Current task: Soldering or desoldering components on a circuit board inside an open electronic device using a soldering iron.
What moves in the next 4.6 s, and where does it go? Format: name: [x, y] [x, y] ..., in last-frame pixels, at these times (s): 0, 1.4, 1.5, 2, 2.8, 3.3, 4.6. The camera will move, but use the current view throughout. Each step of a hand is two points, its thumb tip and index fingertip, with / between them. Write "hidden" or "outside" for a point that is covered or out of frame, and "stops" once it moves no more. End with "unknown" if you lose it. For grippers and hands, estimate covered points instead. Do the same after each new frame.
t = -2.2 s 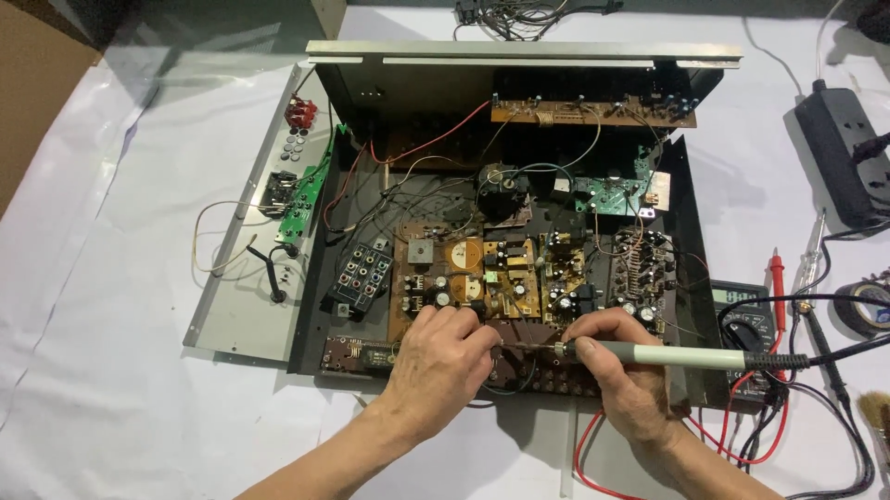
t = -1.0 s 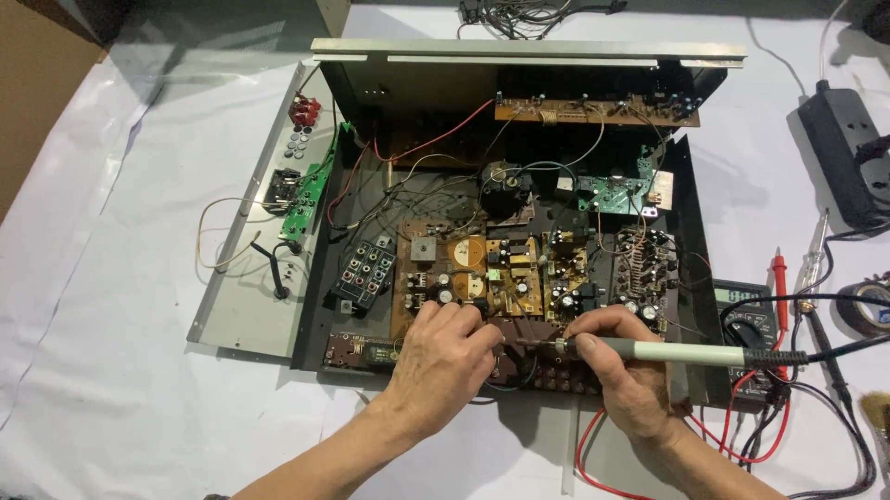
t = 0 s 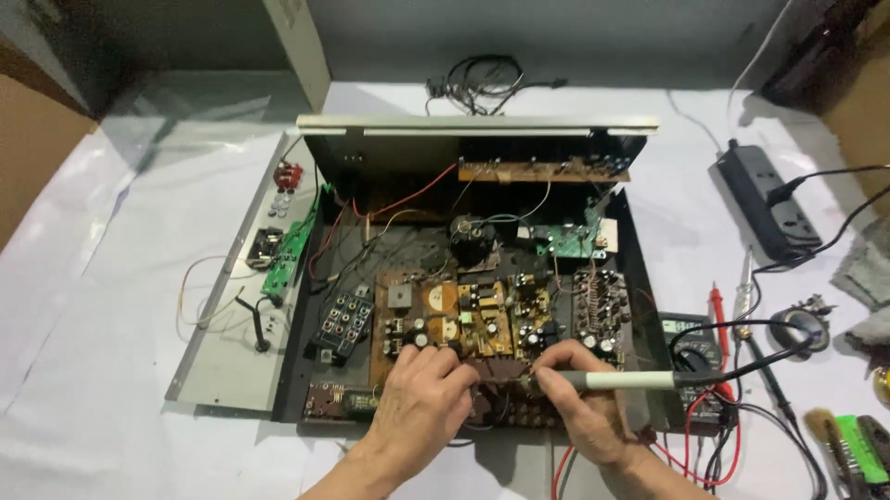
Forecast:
white and grey soldering iron: [612, 379] [623, 375] [623, 376] [616, 377] [636, 375] [623, 377] [624, 378]
right hand: [542, 368]/[537, 374] [551, 370]/[544, 370] [551, 370]/[544, 368] [546, 370]/[541, 373] [562, 365]/[551, 369] [552, 369]/[545, 369] [553, 370]/[545, 370]

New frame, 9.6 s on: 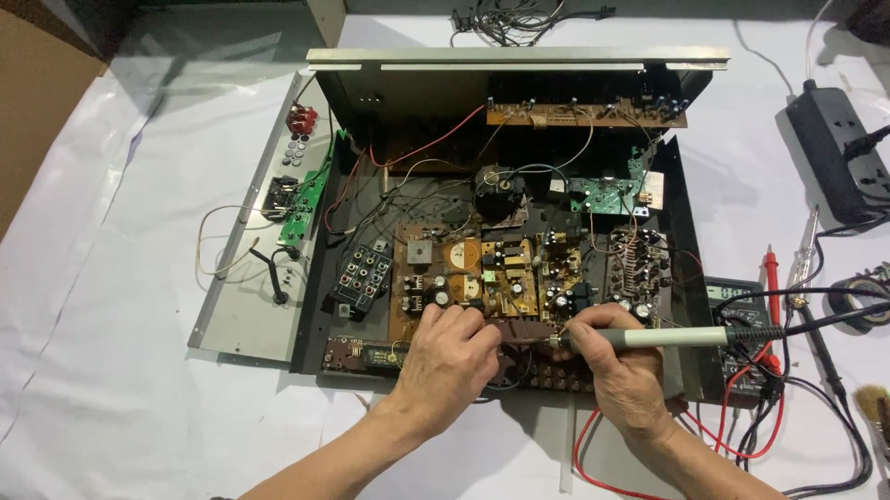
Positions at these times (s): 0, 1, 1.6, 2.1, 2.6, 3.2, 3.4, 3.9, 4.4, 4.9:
white and grey soldering iron: [654, 337] [654, 336] [655, 337] [659, 337] [655, 337] [650, 353] [663, 337] [644, 322] stops

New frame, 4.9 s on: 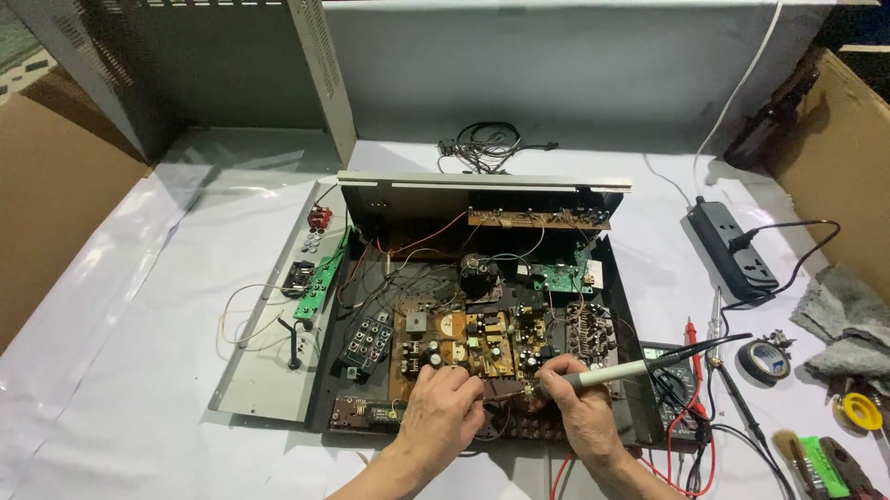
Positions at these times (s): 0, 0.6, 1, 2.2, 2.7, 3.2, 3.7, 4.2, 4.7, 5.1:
white and grey soldering iron: [598, 376] [599, 379] [599, 374] [601, 399] [603, 395] [608, 386] [609, 382] [610, 391] [608, 391] [603, 395]
right hand: [543, 373]/[539, 382] [549, 375]/[541, 385] [548, 371]/[542, 384] [532, 387]/[531, 377] [541, 379]/[531, 376] [552, 366]/[547, 376] [548, 381]/[543, 369] [544, 390]/[543, 385] [541, 391]/[540, 384] [538, 394]/[537, 388]

